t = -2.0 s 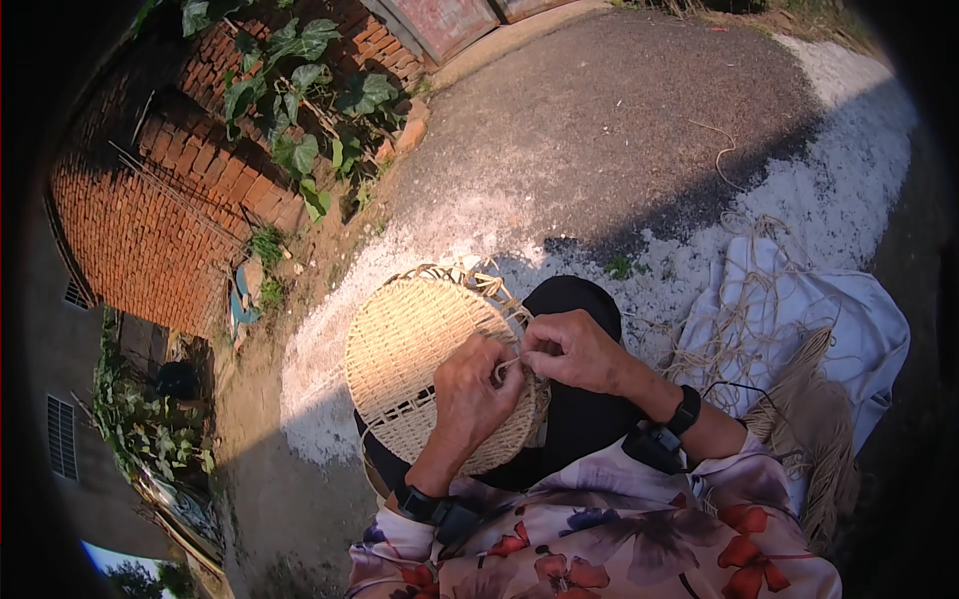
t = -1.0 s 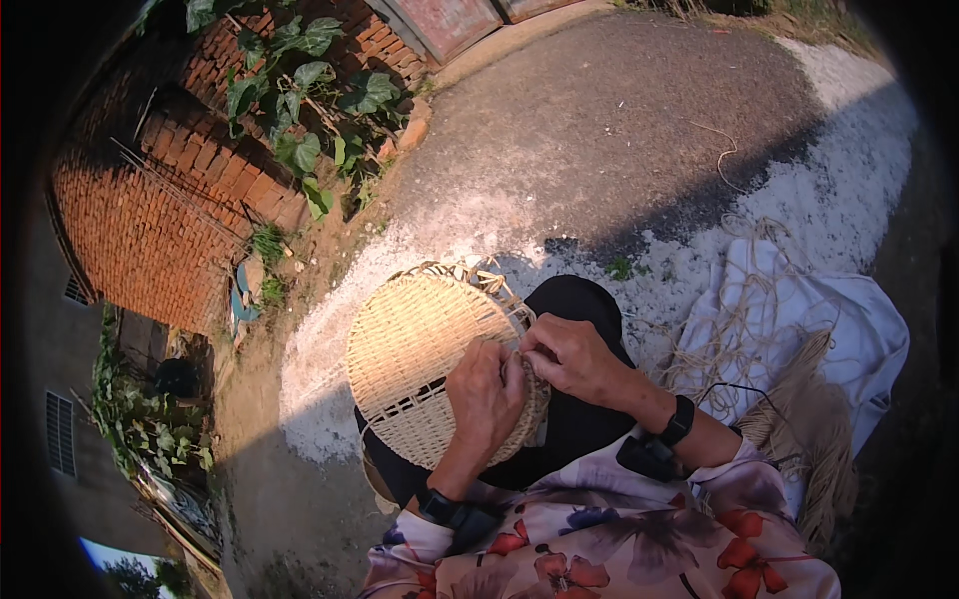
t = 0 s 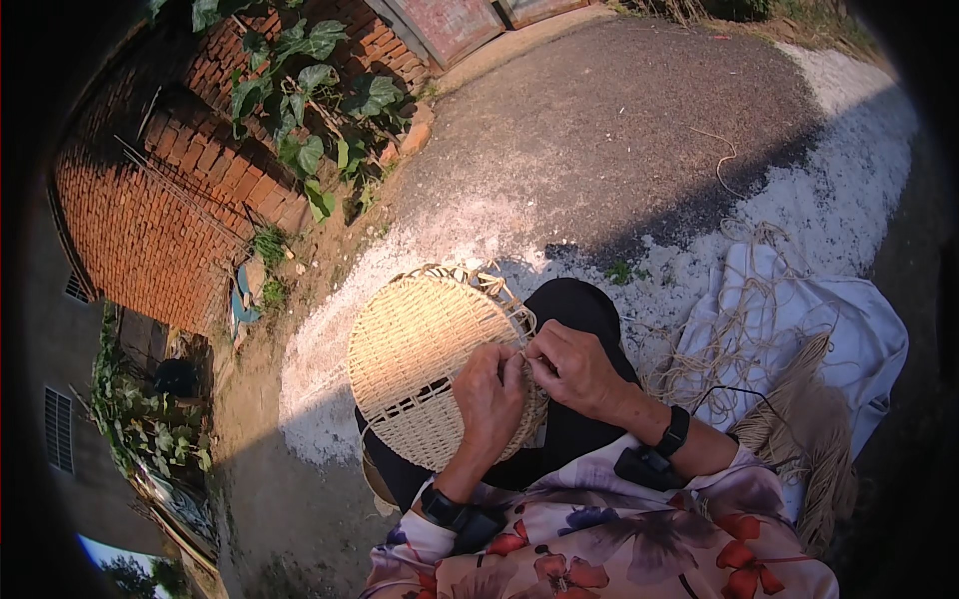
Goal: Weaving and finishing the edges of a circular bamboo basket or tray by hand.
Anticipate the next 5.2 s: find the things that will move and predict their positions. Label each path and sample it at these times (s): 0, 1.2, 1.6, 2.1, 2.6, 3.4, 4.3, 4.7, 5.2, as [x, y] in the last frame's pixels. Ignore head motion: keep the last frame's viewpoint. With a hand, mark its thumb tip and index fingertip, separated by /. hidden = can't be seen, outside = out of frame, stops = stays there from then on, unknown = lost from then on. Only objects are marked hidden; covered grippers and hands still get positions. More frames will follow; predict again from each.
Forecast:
right hand: [534, 363]/[540, 355] [546, 337]/[546, 335] [537, 354]/[541, 350] [541, 360]/[540, 352] [539, 341]/[538, 333] [534, 359]/[538, 349] [534, 353]/[537, 343] [530, 351]/[535, 343] [548, 373]/[535, 358]

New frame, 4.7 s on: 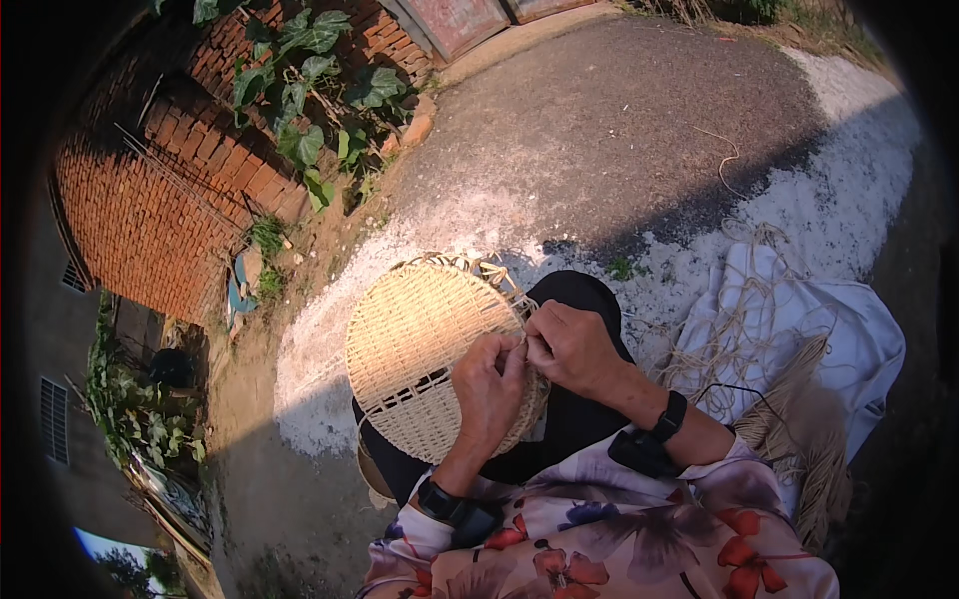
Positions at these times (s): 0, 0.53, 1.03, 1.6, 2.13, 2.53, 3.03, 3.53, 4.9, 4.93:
beige weaving cord: [524, 340] [524, 343] [524, 340] [524, 336] [524, 340] [512, 343] [511, 347] [508, 338] [497, 345] [493, 344]
left hand: [520, 348]/[513, 348] [516, 346]/[511, 345] [519, 345]/[513, 347] [504, 353]/[500, 353] [515, 349]/[512, 349] [512, 354]/[510, 349] [503, 353]/[500, 348] [504, 347]/[500, 346] [470, 351]/[463, 350] [465, 354]/[457, 353]
right hand: [531, 341]/[537, 334] [550, 364]/[537, 349] [535, 340]/[540, 335] [546, 328]/[549, 319] [535, 339]/[534, 332] [524, 351]/[524, 340] [528, 349]/[523, 335] [522, 346]/[521, 336] [532, 332]/[530, 328] [532, 332]/[530, 327]

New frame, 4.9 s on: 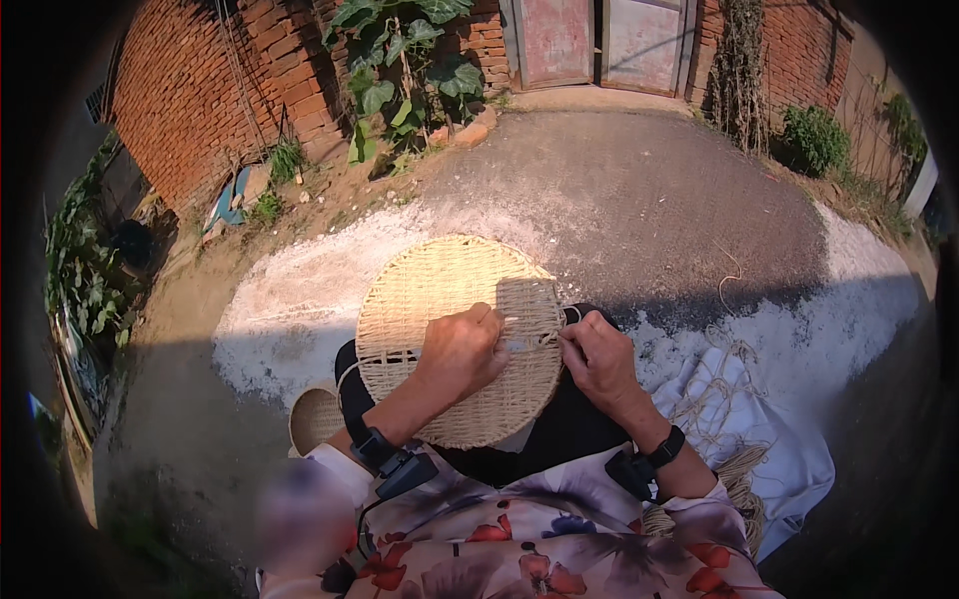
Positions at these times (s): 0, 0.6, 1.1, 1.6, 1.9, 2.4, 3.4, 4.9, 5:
beige weaving cord: [527, 341] [505, 338] [496, 346] [498, 351] [494, 349] [468, 341] [448, 351] [357, 365] [354, 362]
left hand: [495, 341]/[491, 337] [482, 351]/[473, 345] [468, 357]/[461, 353] [470, 361]/[462, 358] [472, 360]/[464, 355] [448, 354]/[445, 348] [425, 365]/[418, 358] [320, 368]/[317, 365] [330, 362]/[322, 350]
right hand: [565, 343]/[569, 337] [558, 341]/[564, 339] [570, 332]/[576, 334] [572, 337]/[578, 333] [540, 363]/[532, 346] [511, 347]/[519, 339] [528, 344]/[511, 336] [489, 358]/[471, 351] [475, 362]/[458, 352]

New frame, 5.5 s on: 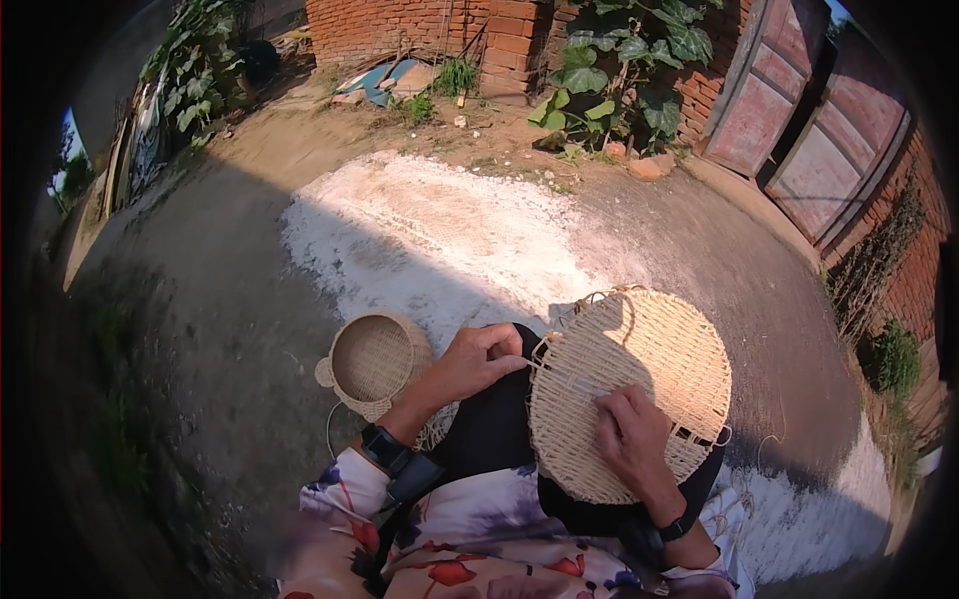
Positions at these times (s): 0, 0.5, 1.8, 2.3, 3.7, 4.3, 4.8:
large round woven basket: [629, 394] [630, 389] [636, 392] [640, 398] [692, 442] [644, 411] [646, 413]
beige weaving cord: [539, 368] [541, 364] [535, 358] [538, 365] [657, 469] [580, 387] [583, 387]
left hand: [522, 362]/[514, 361] [536, 374]/[538, 362] [534, 380]/[549, 374] [530, 385]/[545, 376] [661, 489]/[675, 447] [566, 385]/[564, 378] [572, 392]/[572, 384]
right hand: [606, 416]/[602, 404] [595, 408]/[591, 392] [562, 374]/[569, 368] [556, 376]/[569, 374] [677, 484]/[682, 475] [591, 405]/[601, 403] [600, 404]/[605, 402]

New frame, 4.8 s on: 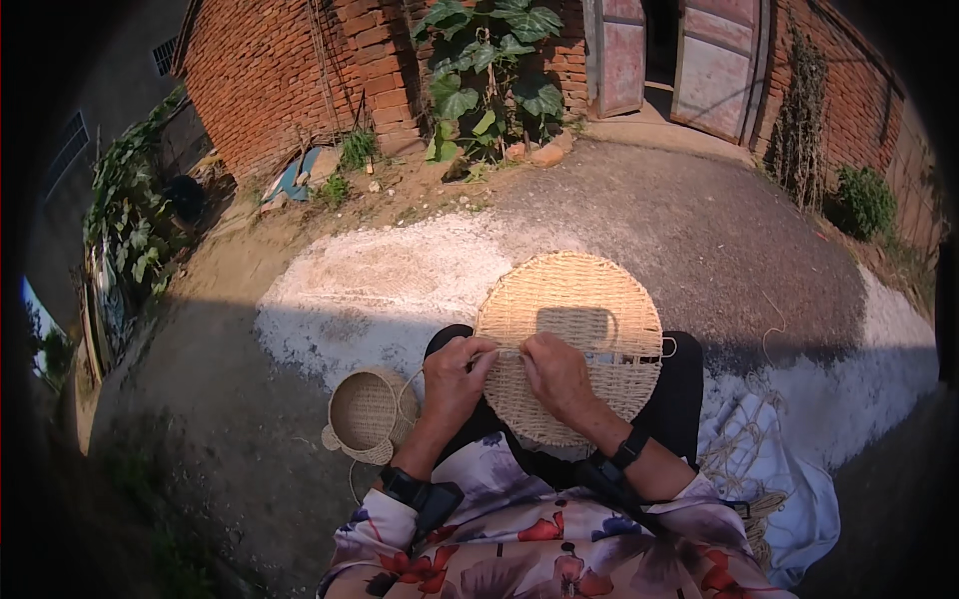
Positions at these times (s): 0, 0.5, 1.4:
beige weaving cord: [502, 349] [503, 350] [464, 351]
left hand: [493, 356]/[489, 350] [499, 359]/[497, 352] [522, 366]/[524, 344]

